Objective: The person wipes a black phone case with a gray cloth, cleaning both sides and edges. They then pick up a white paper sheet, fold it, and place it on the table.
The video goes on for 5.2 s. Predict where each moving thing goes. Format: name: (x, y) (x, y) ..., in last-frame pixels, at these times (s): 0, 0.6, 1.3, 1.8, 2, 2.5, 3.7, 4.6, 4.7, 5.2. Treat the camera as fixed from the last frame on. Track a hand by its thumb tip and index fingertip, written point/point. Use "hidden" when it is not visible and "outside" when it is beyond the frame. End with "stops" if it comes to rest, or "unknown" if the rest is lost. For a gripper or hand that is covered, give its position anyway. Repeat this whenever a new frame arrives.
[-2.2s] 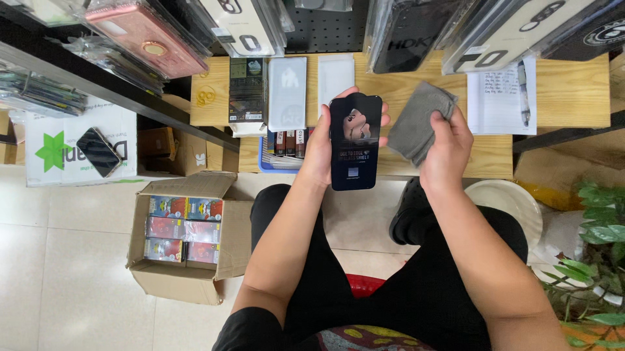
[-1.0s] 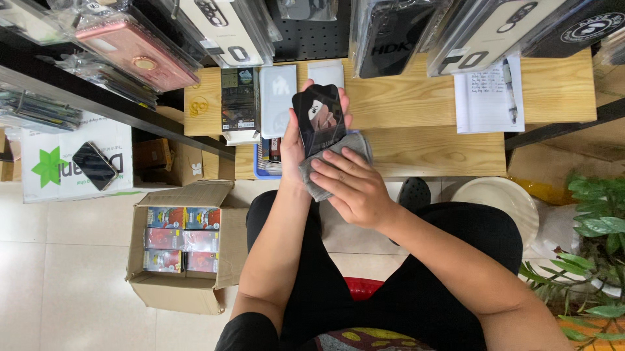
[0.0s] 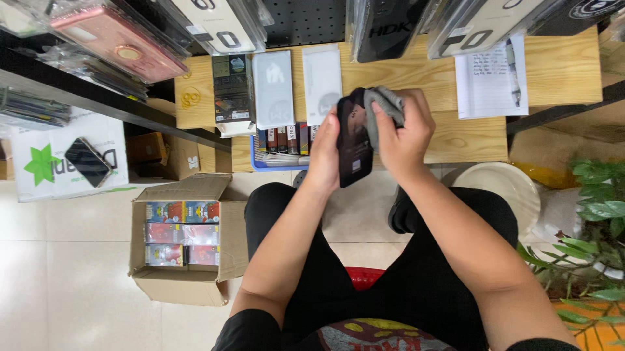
black screen protector with gorilla print: (356, 137) (300, 116) (322, 127) (349, 137) (357, 142) (359, 147) (301, 116) (356, 143) (361, 143) (352, 149)
gray cleaning cloth: (383, 110) (340, 160) (394, 124) (371, 114) (379, 117) (384, 115) (330, 190) (412, 102) (403, 95) (368, 115)
left hand: (336, 116)/(352, 99) (260, 93)/(302, 78) (285, 103)/(319, 87) (325, 106)/(353, 93) (337, 113)/(356, 99) (348, 118)/(364, 100) (263, 91)/(292, 74) (335, 114)/(356, 93) (342, 116)/(362, 97) (342, 116)/(354, 97)
right hand: (375, 100)/(386, 103) (341, 161)/(338, 155) (410, 112)/(408, 101) (376, 119)/(367, 111) (365, 127)/(357, 118) (371, 123)/(363, 114) (338, 187)/(324, 178) (420, 93)/(424, 84) (405, 99)/(409, 86) (351, 132)/(345, 114)

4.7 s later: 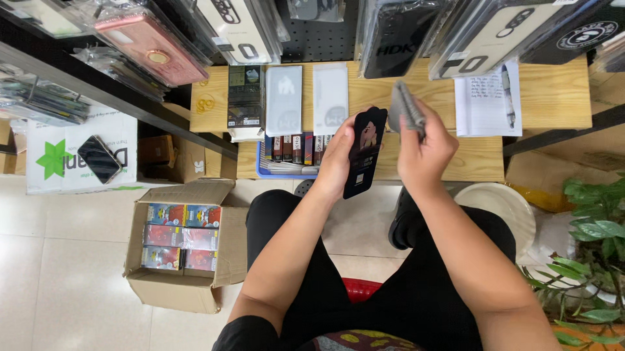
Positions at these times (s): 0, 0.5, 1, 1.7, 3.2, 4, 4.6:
black screen protector with gorilla print: (364, 152) (355, 158) (321, 132) (338, 138) (365, 163) (330, 137) (355, 147)
gray cleaning cloth: (405, 108) (372, 125) (331, 167) (366, 150) (375, 124) (327, 196) (410, 118)
left hand: (348, 126)/(367, 109) (347, 126)/(359, 109) (289, 110)/(309, 86) (314, 108)/(334, 89) (359, 135)/(373, 122) (303, 114)/(327, 88) (336, 122)/(359, 101)
right hand: (407, 113)/(411, 101) (356, 140)/(351, 123) (322, 189)/(307, 179) (367, 136)/(375, 132) (374, 117)/(379, 113) (334, 185)/(325, 185) (417, 111)/(420, 103)

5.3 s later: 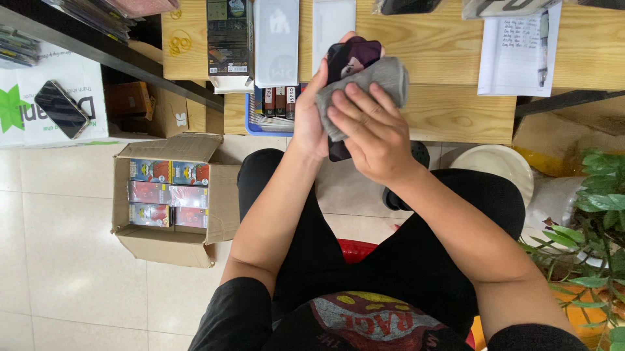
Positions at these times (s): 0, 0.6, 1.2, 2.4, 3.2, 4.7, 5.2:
black screen protector with gorilla print: (352, 98) (320, 76) (365, 101) (366, 117) (319, 74) (342, 99) (339, 100)
gray cleaning cloth: (362, 94) (337, 146) (428, 61) (390, 72) (335, 142) (425, 94) (420, 89)
left hand: (325, 60)/(355, 36) (279, 43)/(303, 14) (344, 62)/(371, 38) (359, 74)/(373, 53) (279, 43)/(298, 12) (306, 48)/(364, 49) (303, 51)/(361, 62)
right hand: (347, 124)/(330, 109) (338, 167)/(316, 161) (433, 79)/(435, 56) (373, 90)/(370, 70) (335, 161)/(316, 157) (449, 51)/(430, 75) (444, 51)/(434, 77)

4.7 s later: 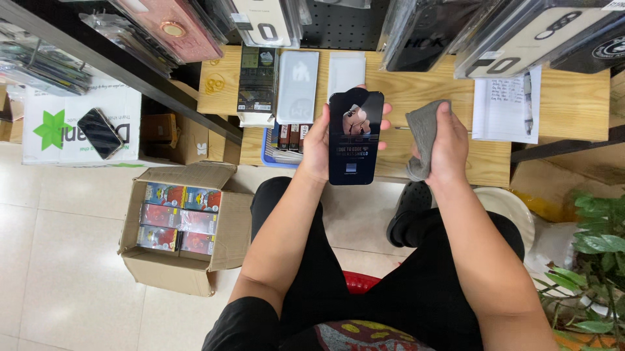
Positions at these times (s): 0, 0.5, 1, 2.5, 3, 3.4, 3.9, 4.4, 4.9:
black screen protector with gorilla print: (353, 137) (351, 137) (347, 132) (342, 126) (337, 114) (337, 113) (357, 157) (343, 129) (368, 141)
gray cleaning cloth: (425, 137) (420, 133) (410, 136) (384, 173) (397, 178) (375, 188) (380, 234) (410, 149) (397, 130)
left hand: (326, 95)/(373, 98) (322, 97)/(370, 108) (313, 90)/(365, 101) (302, 81)/(359, 86) (306, 86)/(332, 67) (342, 100)/(318, 68) (319, 172)/(392, 109) (348, 120)/(357, 98) (366, 139)/(386, 109)
right hand: (444, 103)/(429, 121) (441, 103)/(432, 123) (434, 103)/(424, 120) (365, 151)/(379, 164) (372, 150)/(375, 137) (352, 166)/(369, 117) (418, 203)/(351, 198) (429, 127)/(434, 86) (394, 127)/(394, 112)

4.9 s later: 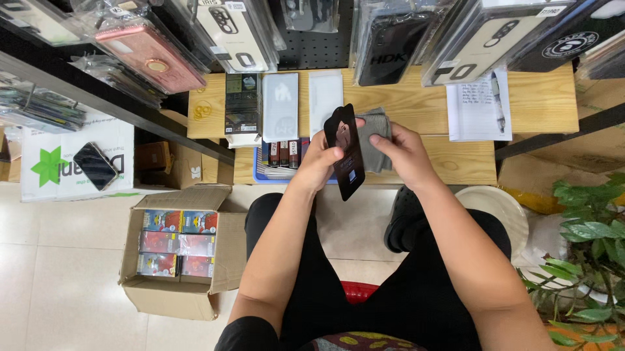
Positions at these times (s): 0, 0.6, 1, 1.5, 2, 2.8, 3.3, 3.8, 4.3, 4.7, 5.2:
black screen protector with gorilla print: (346, 152) (343, 155) (348, 161) (343, 155) (308, 135) (350, 160) (308, 133) (360, 162) (360, 165) (358, 165) (351, 158)
gray cleaning cloth: (375, 139) (399, 116) (358, 128) (357, 144) (351, 174) (368, 130) (344, 168) (382, 128) (374, 129) (371, 128) (347, 160)
left hand: (342, 151)/(361, 121) (318, 121)/(363, 126) (330, 126)/(358, 120) (318, 122)/(349, 121) (273, 115)/(320, 100) (333, 128)/(359, 122) (263, 118)/(313, 98) (352, 128)/(376, 122) (365, 121)/(374, 122) (348, 117)/(370, 118) (334, 124)/(361, 125)
right hand: (372, 137)/(371, 123) (403, 118)/(406, 118) (363, 134)/(355, 126) (347, 162)/(335, 153) (361, 164)/(357, 154) (366, 124)/(375, 123) (341, 165)/(350, 162) (384, 119)/(386, 118) (374, 123)/(377, 122) (369, 120)/(376, 120) (345, 151)/(343, 150)

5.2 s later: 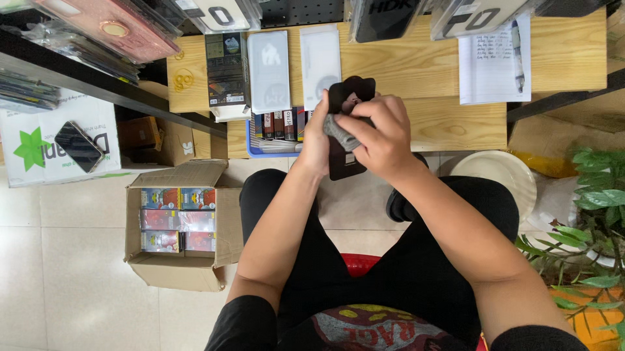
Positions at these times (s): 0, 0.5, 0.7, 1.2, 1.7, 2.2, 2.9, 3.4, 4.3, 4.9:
black screen protector with gorilla print: (350, 128) (307, 103) (316, 109) (358, 135) (333, 114) (289, 93) (359, 134) (349, 118) (326, 103) (357, 132)
gray cleaning cloth: (344, 132) (330, 169) (386, 115) (371, 92) (350, 118) (330, 154) (370, 87) (356, 109) (388, 98) (365, 97)
left hand: (329, 89)/(360, 90) (263, 70)/(327, 63) (279, 74)/(339, 73) (337, 89)/(368, 90) (298, 78)/(345, 77) (238, 75)/(295, 54) (332, 99)/(366, 84) (317, 88)/(352, 81) (289, 86)/(331, 62) (334, 94)/(363, 81)
right hand: (342, 122)/(339, 120) (328, 159)/(327, 157) (385, 102)/(389, 104) (353, 110)/(345, 93) (334, 144)/(315, 135) (336, 162)/(321, 160) (383, 100)/(370, 82) (336, 134)/(324, 121) (406, 86)/(400, 87) (355, 118)/(342, 102)

